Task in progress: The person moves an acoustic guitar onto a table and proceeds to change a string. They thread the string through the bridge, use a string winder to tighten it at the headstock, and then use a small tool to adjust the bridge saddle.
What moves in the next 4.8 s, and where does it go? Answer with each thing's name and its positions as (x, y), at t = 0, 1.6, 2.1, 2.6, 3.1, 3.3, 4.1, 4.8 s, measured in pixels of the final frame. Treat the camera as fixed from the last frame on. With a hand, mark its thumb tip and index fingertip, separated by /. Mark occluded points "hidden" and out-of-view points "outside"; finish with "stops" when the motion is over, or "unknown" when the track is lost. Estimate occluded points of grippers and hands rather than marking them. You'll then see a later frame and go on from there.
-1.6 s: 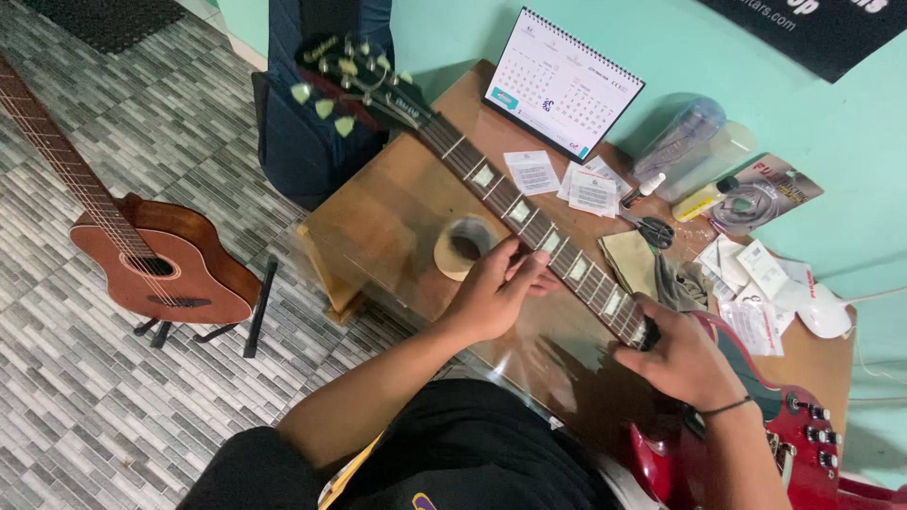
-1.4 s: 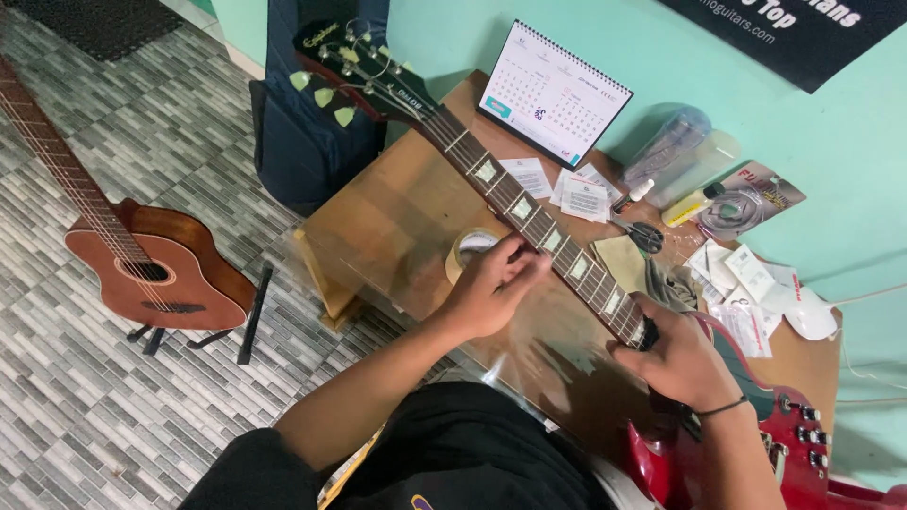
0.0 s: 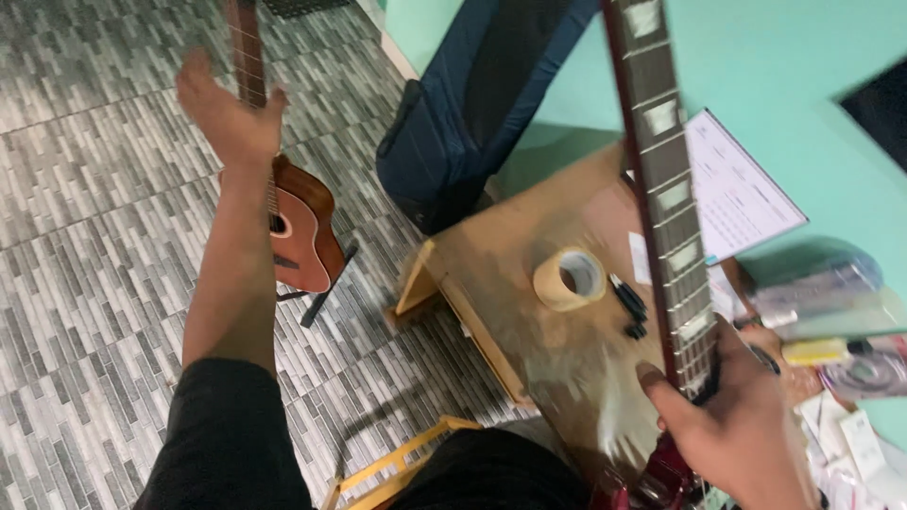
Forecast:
red electric guitar: (692, 354) hidden (277, 13) (235, 100) (207, 157) (209, 163) (230, 197) (273, 212)
brown acoustic guitar: (281, 215) (98, 493) (72, 400) (46, 391) (189, 307) (199, 302) (210, 320) (241, 255)
left hand: (279, 81)/(201, 52) outside/(58, 16) outside outside (175, 187)/(171, 160) (148, 208)/(165, 207) (202, 220)/(189, 202) (265, 148)/(253, 137)

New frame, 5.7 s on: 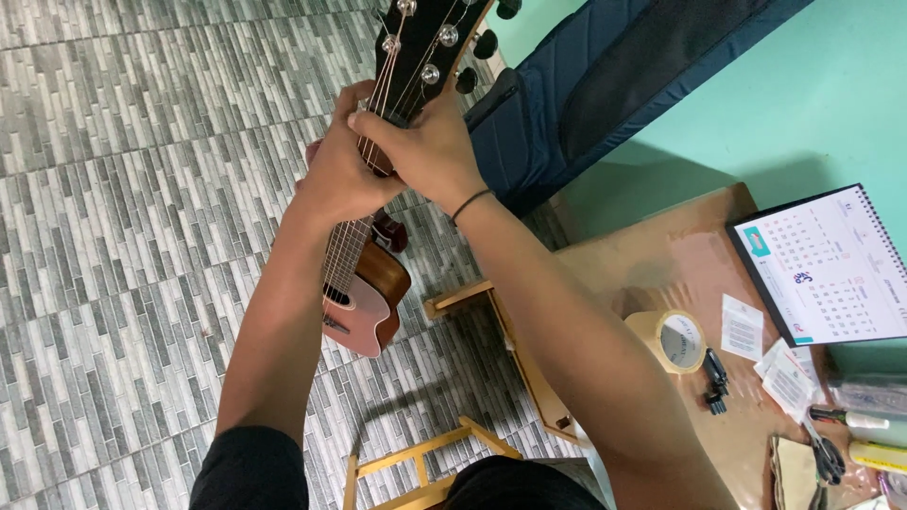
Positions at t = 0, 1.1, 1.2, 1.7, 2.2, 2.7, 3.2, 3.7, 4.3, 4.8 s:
red electric guitar: (390, 231) (358, 210) (364, 207) (361, 220) (366, 212) (394, 180) (376, 183) (398, 190) stops
brown acoustic guitar: (344, 255) (604, 494) outside outside (620, 461) (631, 413) (639, 379) (629, 380) (761, 492) outside
left hand: (414, 177)/(390, 97) (391, 107)/(352, 79) (387, 110)/(348, 55) (401, 122)/(350, 79) (407, 106)/(372, 63) (415, 90)/(394, 55) (399, 84)/(367, 35) (417, 89)/(368, 39) outside/(843, 391) unknown

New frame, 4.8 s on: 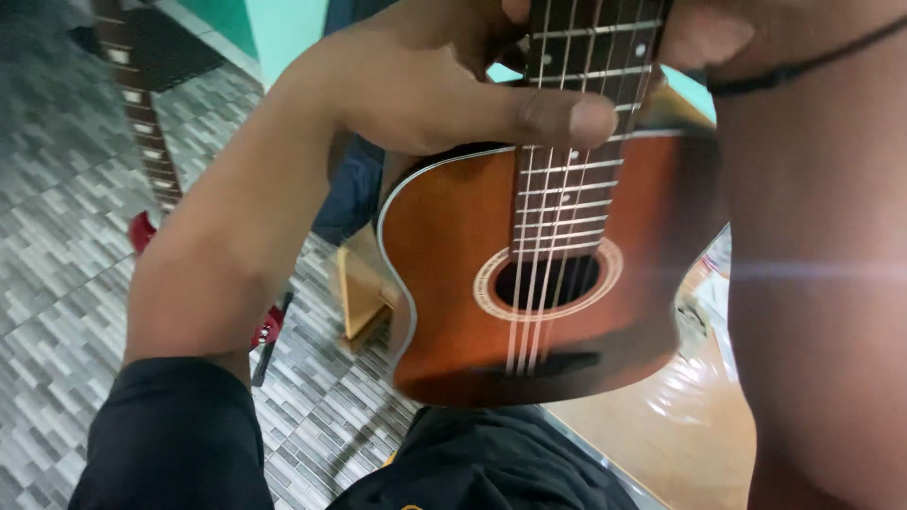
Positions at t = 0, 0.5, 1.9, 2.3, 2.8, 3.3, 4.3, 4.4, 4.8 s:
brown acoustic guitar: (560, 227) (716, 317) (641, 350) (634, 350) (635, 349) (628, 347) (667, 365) stops
roll of beige tape: (481, 245) (481, 245) (481, 245) (481, 245) (481, 245) (486, 242) (505, 265) (504, 265) (499, 272)
left hand: (598, 133)/(615, 81) (691, 236)/(674, 222) (633, 329)/(619, 332) (611, 335)/(600, 351) (532, 301)/(515, 298) (510, 270)/(468, 231) (520, 294)/(488, 239) (519, 294)/(490, 241) (469, 253)/(452, 253)
right hand: outside (599, 161)/(624, 86) (619, 363)/(626, 323) (610, 357)/(617, 323) (612, 359)/(618, 317) (596, 348)/(618, 317) (616, 361)/(643, 329) (616, 361)/(642, 327) (664, 395)/(667, 375)

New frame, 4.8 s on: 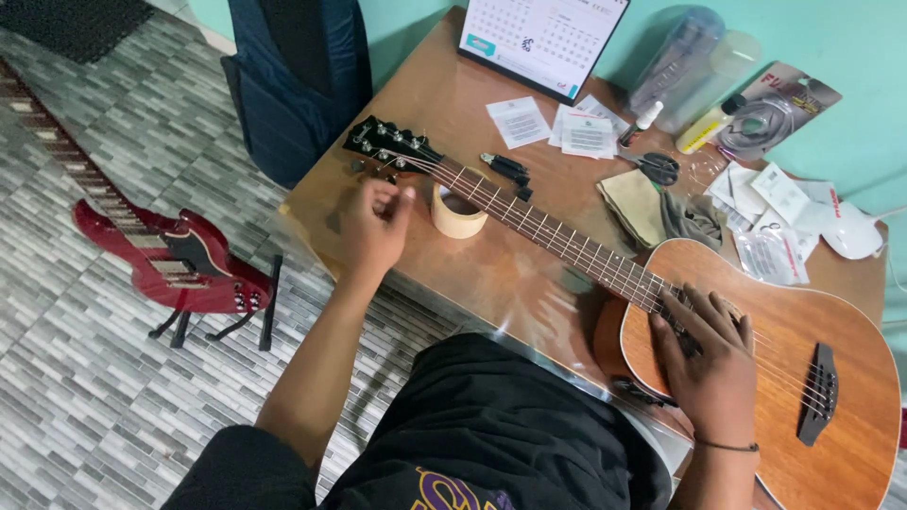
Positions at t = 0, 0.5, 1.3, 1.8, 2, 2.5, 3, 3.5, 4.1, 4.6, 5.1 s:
brown acoustic guitar: (655, 295) (655, 300) (655, 301) (658, 300) (674, 305) (664, 300) (658, 300) stops
left hand: (415, 194)/(400, 196) (390, 177)/(398, 194) (390, 178)/(396, 191) (390, 175)/(395, 191) (398, 184)/(392, 180) (399, 181)/(393, 177) (398, 185)/(388, 175) stops
right hand: (657, 325)/(660, 301) (657, 331)/(670, 333) (657, 334)/(673, 332) (652, 330)/(661, 323) (572, 294)/(576, 272) (484, 223)/(486, 206) (476, 223)/(478, 205) (476, 222)/(475, 206) (477, 223)/(477, 208) (479, 223)/(479, 204) (480, 224)/(481, 214)

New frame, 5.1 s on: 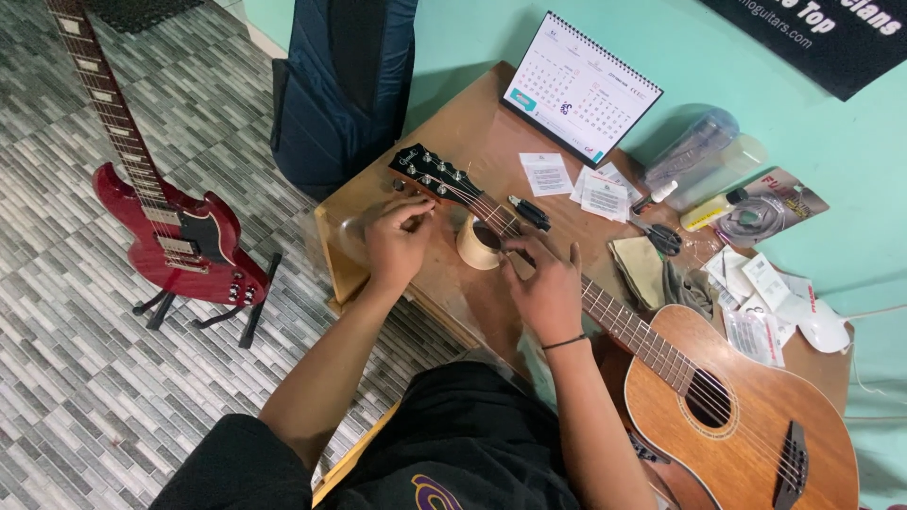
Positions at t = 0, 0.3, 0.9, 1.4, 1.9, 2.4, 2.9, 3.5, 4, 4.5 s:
left hand: (431, 211)/(432, 200) (431, 210)/(426, 199) (429, 215)/(427, 206) (427, 210)/(425, 205) (426, 205)/(424, 209) (427, 207)/(426, 207) (434, 221)/(436, 229) (437, 227)/(435, 222) (439, 226)/(431, 212) (439, 226)/(430, 221)

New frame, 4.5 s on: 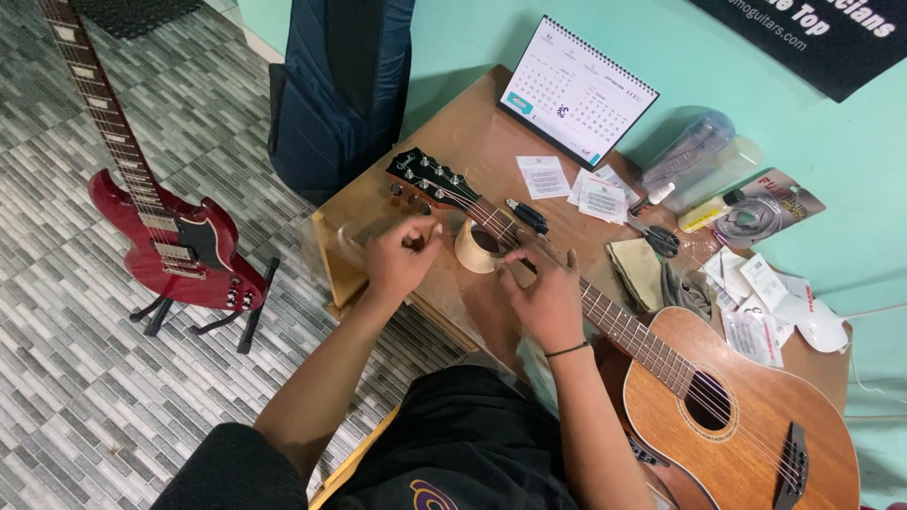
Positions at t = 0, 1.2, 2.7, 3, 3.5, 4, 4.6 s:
left hand: (436, 228)/(428, 223) (442, 232)/(431, 249) (438, 198)/(435, 198) (436, 197)/(434, 197) (439, 206)/(431, 202) (434, 210)/(437, 200) (443, 185)/(442, 193)
right hand: (503, 266)/(505, 256) (503, 269)/(506, 258) (504, 253)/(505, 250) (507, 247)/(513, 243) (513, 234)/(518, 235) (470, 248)/(463, 240) (471, 266)/(463, 259)

